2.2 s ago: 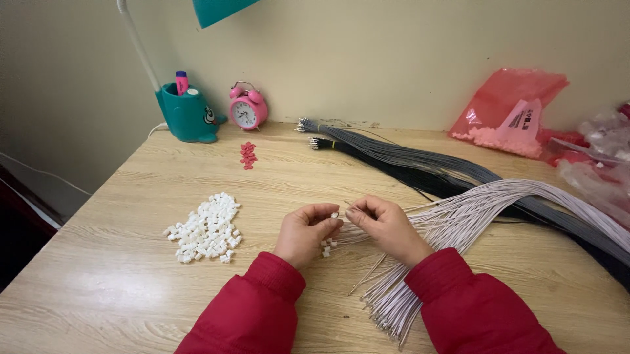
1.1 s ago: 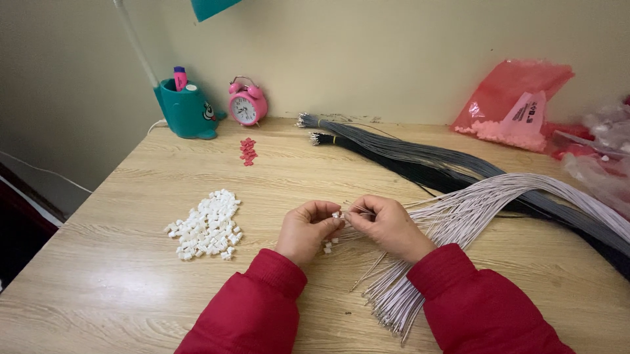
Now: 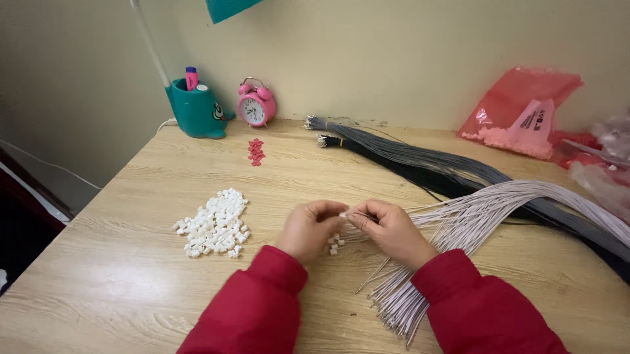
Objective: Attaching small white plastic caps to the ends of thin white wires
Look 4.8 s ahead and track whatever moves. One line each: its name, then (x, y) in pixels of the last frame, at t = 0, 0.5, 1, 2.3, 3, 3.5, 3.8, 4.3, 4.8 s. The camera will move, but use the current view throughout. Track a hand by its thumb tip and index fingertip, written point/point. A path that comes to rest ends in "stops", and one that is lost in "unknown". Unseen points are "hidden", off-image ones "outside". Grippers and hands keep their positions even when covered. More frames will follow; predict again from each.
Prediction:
left hand: (346, 224)/(348, 210) (250, 207)/(248, 205) (267, 203)/(270, 192) (332, 211)/(339, 205) (334, 210)/(337, 205) (335, 211)/(338, 206) (336, 212)/(338, 206) (337, 212)/(339, 206) (341, 214)/(343, 209)
right hand: (350, 218)/(348, 220) (352, 212)/(350, 217) (360, 202)/(350, 208) (354, 214)/(351, 213) stops

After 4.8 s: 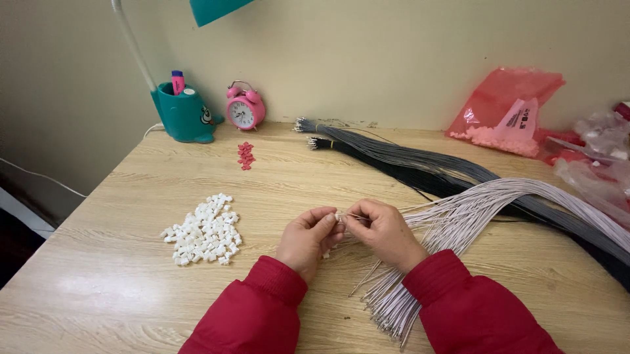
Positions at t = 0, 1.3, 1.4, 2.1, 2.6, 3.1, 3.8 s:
pile of white plastic caps: (206, 232) (206, 232) (206, 232) (206, 232) (226, 236) (197, 239) (198, 238)
left hand: (333, 217)/(336, 211) (333, 217)/(336, 214) (334, 218)/(337, 214) (322, 212)/(313, 197) (234, 204)/(238, 200) (274, 234)/(278, 228) (272, 239)/(274, 221)
right hand: (346, 221)/(347, 222) (342, 218)/(342, 220) (342, 219)/(342, 221) (344, 212)/(339, 215) (345, 210)/(336, 213) (343, 212)/(336, 215) (351, 206)/(348, 208)

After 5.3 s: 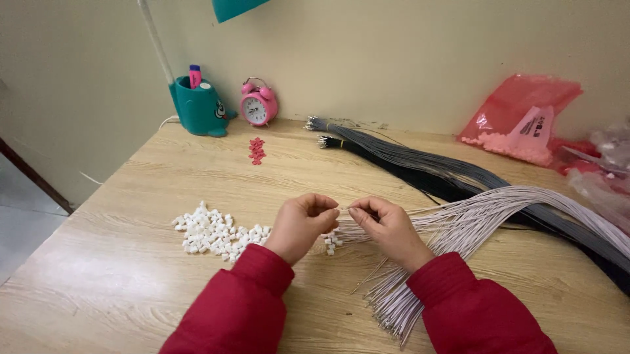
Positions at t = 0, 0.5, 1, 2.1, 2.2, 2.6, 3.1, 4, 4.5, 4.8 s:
small bunch of thin white wires: hidden hidden hidden hidden hidden hidden (436, 240) (428, 220) (421, 220) (424, 214)
left hand: (340, 215)/(337, 207) (338, 216)/(340, 202) (334, 217)/(339, 204) (341, 219)/(343, 207) (341, 218)/(343, 206) (326, 210)/(326, 198) (305, 200)/(309, 187) (312, 188)/(324, 183) (384, 207)/(380, 190) (315, 190)/(317, 179)
right hand: (352, 208)/(348, 209) (350, 211)/(348, 215) (350, 215)/(348, 221) (347, 216)/(349, 221) (348, 218)/(347, 222) (382, 274)/(377, 262) (384, 292)/(386, 280) (370, 226)/(370, 238) (364, 234)/(357, 235) (361, 221)/(354, 224)

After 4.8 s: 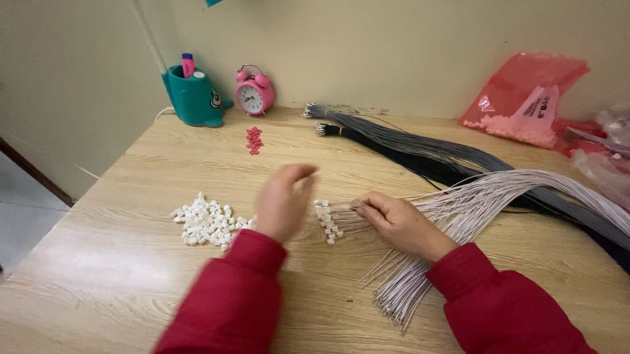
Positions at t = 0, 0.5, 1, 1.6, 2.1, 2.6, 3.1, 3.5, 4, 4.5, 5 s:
left hand: (313, 179)/(315, 168) (285, 210)/(285, 211) (339, 195)/(342, 186) (337, 199)/(340, 202) (337, 200)/(339, 201) (337, 201)/(343, 203) (343, 205)/(344, 206) (345, 205)/(346, 208) (343, 203)/(345, 206) (339, 200)/(342, 203) (337, 200)/(342, 203)

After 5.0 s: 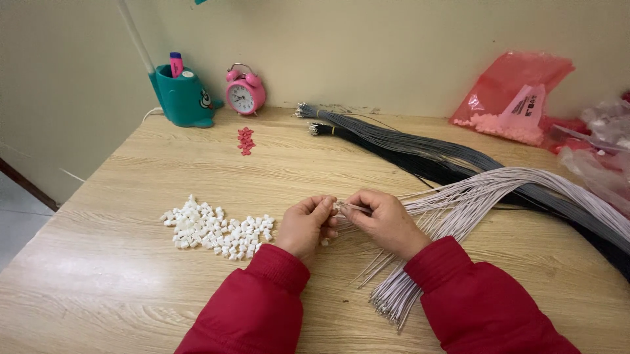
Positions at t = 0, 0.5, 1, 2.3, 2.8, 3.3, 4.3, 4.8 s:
left hand: (330, 200)/(335, 203) (324, 198)/(325, 199) (269, 225)/(266, 206) (341, 207)/(338, 201) (333, 209)/(337, 200) (332, 210)/(332, 198) (335, 213)/(337, 201) (335, 213)/(337, 200)
right hand: (344, 211)/(342, 209) (356, 191)/(346, 198) (344, 204)/(340, 209) (344, 207)/(341, 207) (345, 205)/(343, 204) (347, 203)/(345, 207) (348, 211)/(349, 212) (349, 210)/(349, 211)

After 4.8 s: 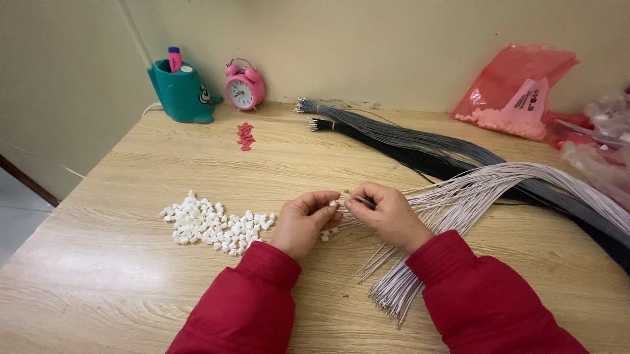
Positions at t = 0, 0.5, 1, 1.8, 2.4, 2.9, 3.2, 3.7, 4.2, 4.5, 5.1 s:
left hand: (334, 209)/(337, 196) (333, 208)/(336, 195) (334, 209)/(336, 195) (337, 212)/(340, 200) (262, 204)/(264, 189) (286, 230)/(284, 227) (319, 205)/(324, 196) (336, 205)/(336, 201) stops
right hand: (349, 206)/(348, 206) (349, 206)/(350, 207) (350, 206)/(351, 207) (347, 208)/(345, 207) (349, 193)/(342, 193) (348, 194)/(347, 202) (343, 199)/(344, 205) (344, 202)/(343, 207) (345, 198)/(343, 202) (343, 199)/(341, 204) (346, 192)/(347, 201)

